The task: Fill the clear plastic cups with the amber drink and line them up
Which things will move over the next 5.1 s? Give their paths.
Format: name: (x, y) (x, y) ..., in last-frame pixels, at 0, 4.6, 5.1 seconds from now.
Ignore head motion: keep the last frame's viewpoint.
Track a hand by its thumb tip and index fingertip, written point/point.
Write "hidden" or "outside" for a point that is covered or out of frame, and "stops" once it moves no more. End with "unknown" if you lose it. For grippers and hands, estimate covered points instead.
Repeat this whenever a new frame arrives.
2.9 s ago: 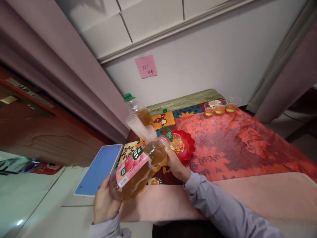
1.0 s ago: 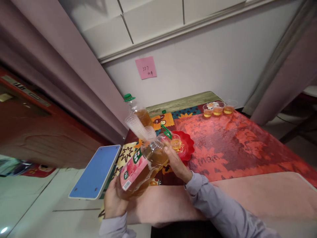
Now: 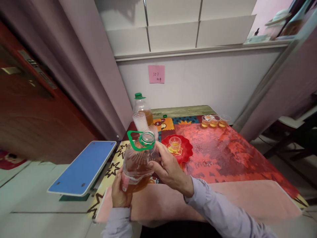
right hand: (148, 163)/(149, 142) (180, 146)/(181, 147) (180, 145)/(177, 140)

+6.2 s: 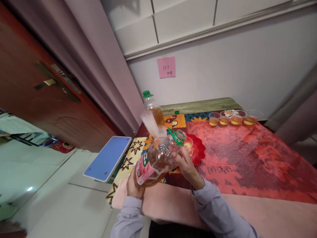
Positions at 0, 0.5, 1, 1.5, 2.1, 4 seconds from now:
large plastic drink bottle with pink label and green handle: (156, 161) (152, 162) (149, 163) stops
left hand: (136, 164)/(141, 160) (129, 164)/(135, 159) unknown

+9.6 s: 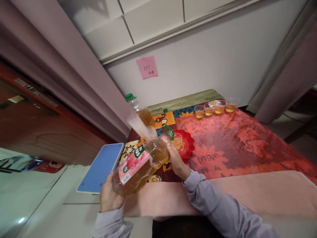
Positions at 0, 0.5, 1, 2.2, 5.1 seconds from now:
large plastic drink bottle with pink label and green handle: (142, 165) (147, 162) (140, 164) (135, 165) (140, 166)
small clear plastic cup: (177, 140) (177, 140) (177, 140) (177, 140) (189, 114)
left hand: (116, 171)/(122, 162) (127, 169)/(131, 161) (117, 176)/(125, 168) (123, 178)/(122, 176) (123, 178)/(124, 175)

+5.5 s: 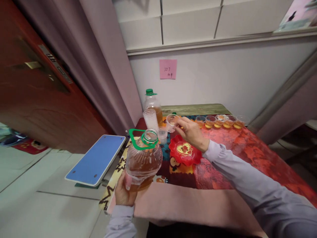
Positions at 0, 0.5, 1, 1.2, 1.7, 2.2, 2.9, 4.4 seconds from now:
large plastic drink bottle with pink label and green handle: (144, 162) (142, 162) (152, 161) (154, 161) (153, 161) (150, 157) (149, 160) (148, 159)
small clear plastic cup: (172, 123) (185, 143) stops
left hand: (126, 171)/(127, 168) (126, 170)/(126, 176) (129, 167)/(131, 162) (132, 166)/(133, 161) (127, 167)/(135, 162) (121, 165)/(130, 156) (121, 164)/(129, 155) (121, 158)/(128, 150)
right hand: (174, 128)/(174, 131) (187, 148)/(185, 145) (174, 161)/(174, 140) (174, 155)/(175, 137) (173, 152)/(171, 141) (175, 145)/(171, 136) (176, 146)/(171, 142) (179, 143)/(172, 143)

